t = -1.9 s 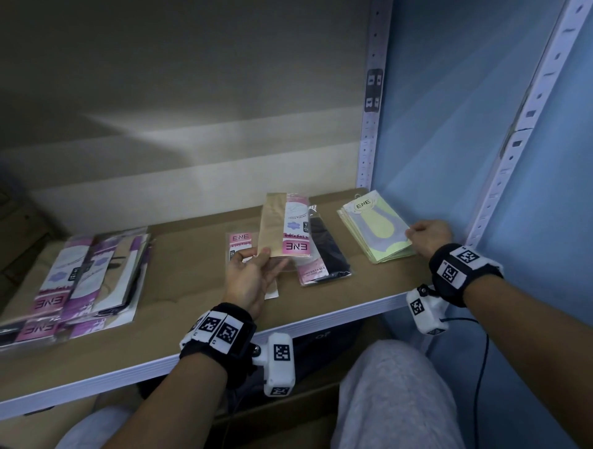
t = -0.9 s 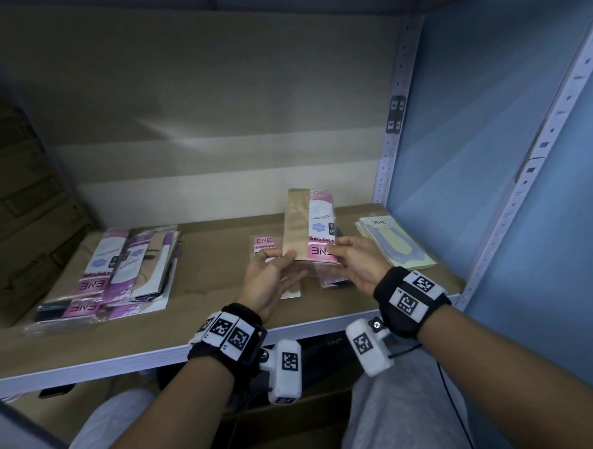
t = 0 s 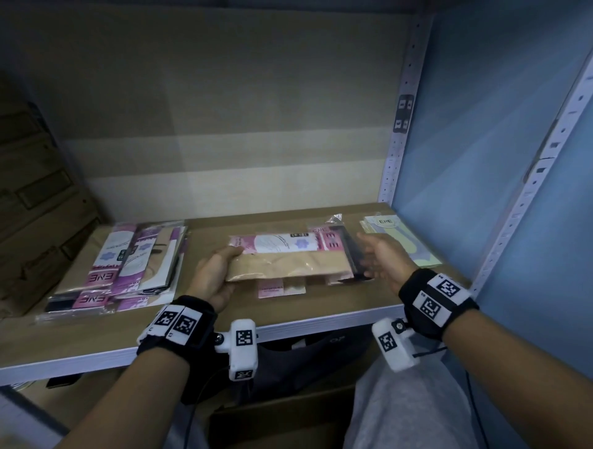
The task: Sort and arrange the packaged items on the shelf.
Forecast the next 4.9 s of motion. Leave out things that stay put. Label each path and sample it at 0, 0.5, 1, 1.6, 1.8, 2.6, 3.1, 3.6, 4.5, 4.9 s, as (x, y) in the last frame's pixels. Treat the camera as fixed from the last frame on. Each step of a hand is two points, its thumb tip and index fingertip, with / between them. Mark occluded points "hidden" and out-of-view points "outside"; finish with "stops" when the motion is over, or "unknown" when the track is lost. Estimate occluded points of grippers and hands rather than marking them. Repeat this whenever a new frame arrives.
beige stocking pack with pink label: (289, 256) (280, 237) (277, 257) (279, 262) stops
beige stocking pack with pink label: (100, 256) (100, 256) (100, 256) (100, 256) (100, 256) (100, 256) (100, 256) (101, 261) (87, 233) (176, 234)
beige stocking pack with purple label: (149, 258) (149, 258) (149, 258) (149, 258) (149, 258) (149, 258) (149, 258) (151, 262) (203, 240) (259, 232)
left hand: (245, 249)/(246, 249) (261, 268)/(246, 259) (276, 284)/(262, 269) (280, 293)/(269, 281) (265, 286)/(256, 274) (9, 334)/(12, 316) (71, 288)/(66, 280) (82, 290)/(64, 288) (70, 278)/(64, 271) (155, 272)/(149, 266)
right hand: (357, 235)/(361, 237) (284, 266)/(291, 259) (299, 277)/(299, 268) (295, 288)/(294, 289) (289, 279)/(287, 275) (149, 290)/(155, 279) (149, 276)/(163, 271) (151, 285)/(165, 277) (219, 265)/(221, 253) (278, 261)/(278, 246)

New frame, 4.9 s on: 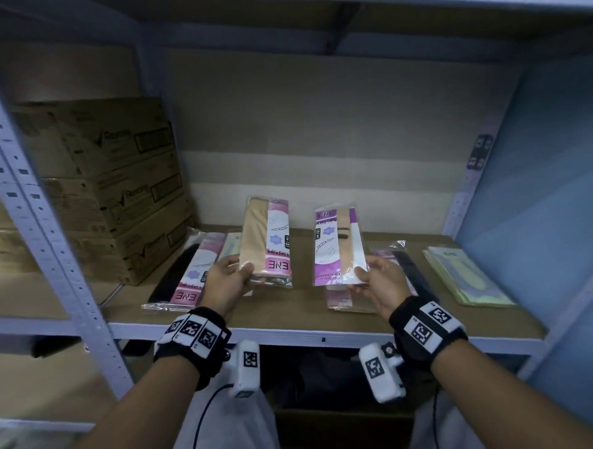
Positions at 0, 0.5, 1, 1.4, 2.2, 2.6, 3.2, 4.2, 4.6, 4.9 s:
beige stocking pack with pink label: (266, 237) (322, 251) (322, 249) (313, 249) (255, 247) (237, 252) (274, 249) (327, 306) (305, 260) (316, 254)
beige stocking pack with purple label: (338, 245) (397, 260) (400, 262) (390, 262) (319, 269) (294, 275) (287, 271) stops
left hand: (251, 266)/(245, 260) (307, 277)/(301, 271) (307, 276)/(302, 269) (296, 274)/(294, 269) (238, 277)/(237, 272) (219, 282)/(219, 279) (258, 279)/(257, 273) (274, 293)/(286, 298) (283, 285)/(281, 276) (305, 292)/(291, 275)
right hand: (357, 273)/(356, 260) (417, 290)/(414, 279) (421, 291)/(420, 281) (411, 291)/(409, 280) (335, 289)/(333, 279) (305, 292)/(314, 283) (312, 277)/(310, 278) (378, 281)/(374, 286) (349, 282)/(348, 284) (329, 287)/(333, 277)

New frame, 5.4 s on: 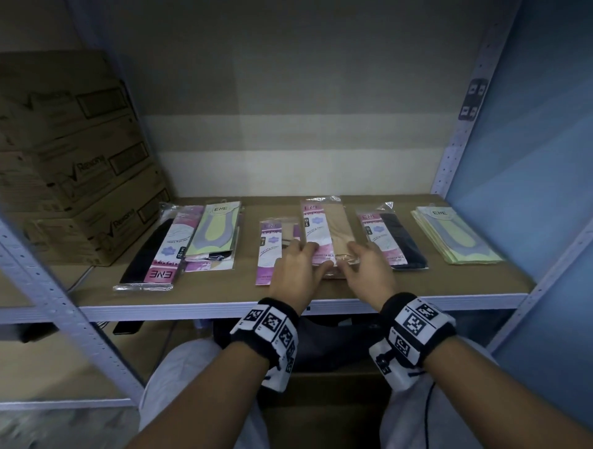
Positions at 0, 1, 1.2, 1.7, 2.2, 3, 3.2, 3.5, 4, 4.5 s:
black stocking pack with pink label: (162, 246) (162, 246) (153, 242) (145, 242) (146, 231) (306, 206) (354, 207) (402, 215) stops
light green foot sock pack: (214, 229) (214, 229) (214, 229) (208, 227) (222, 218) (375, 207) (423, 212) (474, 222) (463, 223) (458, 229)
left hand: (329, 260)/(315, 244) (174, 263)/(168, 252) (148, 269)/(135, 259) (147, 264)/(131, 259) (136, 248)/(129, 235) (289, 219)/(278, 211) (329, 221)/(315, 212) (372, 227)/(362, 218) (370, 232)/(360, 223) (366, 232)/(356, 221)
right hand: (340, 259)/(347, 245) (228, 247)/(240, 250) (214, 245)/(227, 249) (217, 249)/(221, 247) (243, 242)/(242, 228) (394, 233)/(394, 227) (445, 239)/(445, 237) (498, 251)/(500, 246) (499, 240)/(493, 233) (497, 251)/(491, 251)

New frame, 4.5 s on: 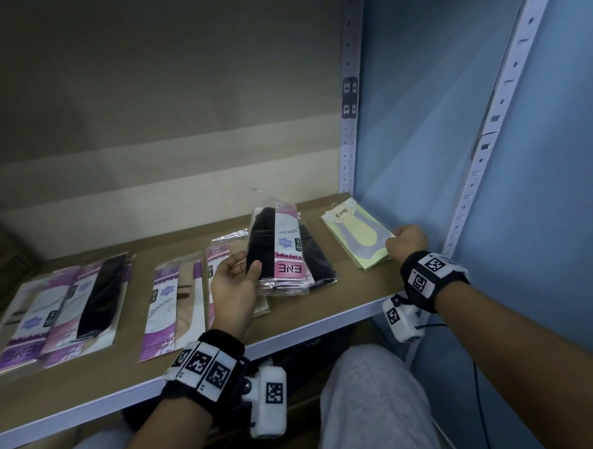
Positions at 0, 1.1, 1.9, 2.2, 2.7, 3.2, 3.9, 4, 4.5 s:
black stocking pack with pink label: (277, 246) (287, 263) (257, 244) (276, 244) (283, 256) (272, 255) (301, 240) (302, 245) (296, 252)
left hand: (258, 263)/(247, 251) (240, 256)/(237, 253) (216, 257)/(219, 254) (234, 255)/(246, 248) (242, 277)/(239, 259) (248, 278)/(245, 267) (304, 274)/(289, 249) (306, 275)/(293, 254) (298, 275)/(285, 254)
right hand: (395, 247)/(392, 246) (318, 275)/(309, 265) (309, 251)/(308, 261) (276, 258)/(274, 258) (302, 251)/(297, 252) (285, 278)/(285, 258) (317, 271)/(315, 239) (319, 272)/(315, 244) (318, 266)/(316, 244)

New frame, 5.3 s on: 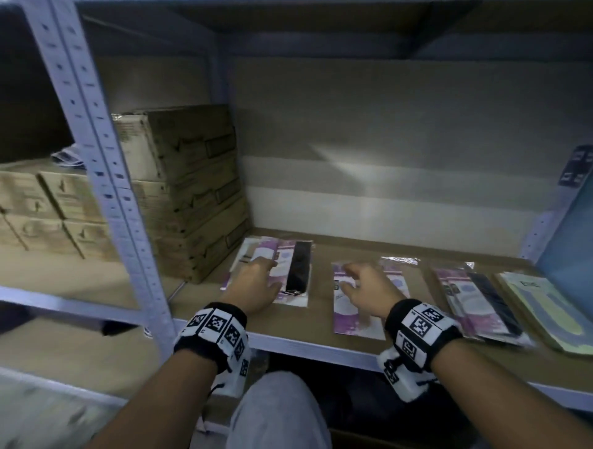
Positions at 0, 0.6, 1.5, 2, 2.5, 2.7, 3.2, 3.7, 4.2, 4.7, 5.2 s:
black stocking pack with pink label: (292, 267) (292, 267) (276, 266) (280, 262) (361, 250) (420, 257) (572, 298) (592, 309) (538, 302) (576, 301) (576, 301)
beige stocking pack with purple label: (255, 256) (255, 256) (244, 265) (252, 263) (299, 246) (342, 248) (436, 274) (443, 280) (424, 277) (432, 276) (440, 275)
left hand: (279, 282)/(277, 264) (234, 279)/(225, 283) (225, 281)/(220, 278) (231, 283)/(228, 279) (282, 264)/(278, 260) (324, 268)/(318, 262) (419, 296)/(410, 288) (429, 299)/(419, 290) (410, 298)/(400, 289) (417, 299)/(406, 290) (423, 288)/(405, 277)
right hand: (339, 283)/(341, 267) (284, 284)/(296, 288) (286, 281)/(292, 292) (290, 279)/(295, 281) (376, 276)/(379, 270) (432, 286)/(434, 280) (565, 333)/(572, 328) (573, 339)/(580, 335) (532, 321)/(535, 317) (522, 300)/(523, 301) (488, 311)/(483, 302)

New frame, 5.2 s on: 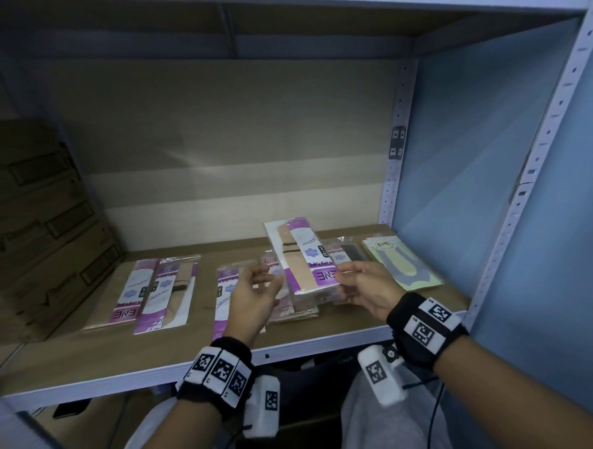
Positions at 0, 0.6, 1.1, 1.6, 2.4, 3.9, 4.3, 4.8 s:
beige stocking pack with purple label: (302, 256) (308, 299) (284, 270) (296, 261) (288, 274) (230, 299) (223, 293) (223, 293)
left hand: (281, 274)/(269, 267) (262, 277)/(263, 259) (244, 266)/(229, 251) (262, 269)/(239, 258) (269, 292)/(263, 275) (222, 327)/(217, 308) (195, 316)/(190, 298) (106, 319)/(89, 312)
right hand: (335, 279)/(332, 271) (358, 283)/(345, 283) (343, 278)/(344, 271) (312, 274)/(315, 259) (310, 286)/(308, 269) (249, 326)/(249, 323) (237, 311)/(238, 312) (171, 317)/(184, 318)

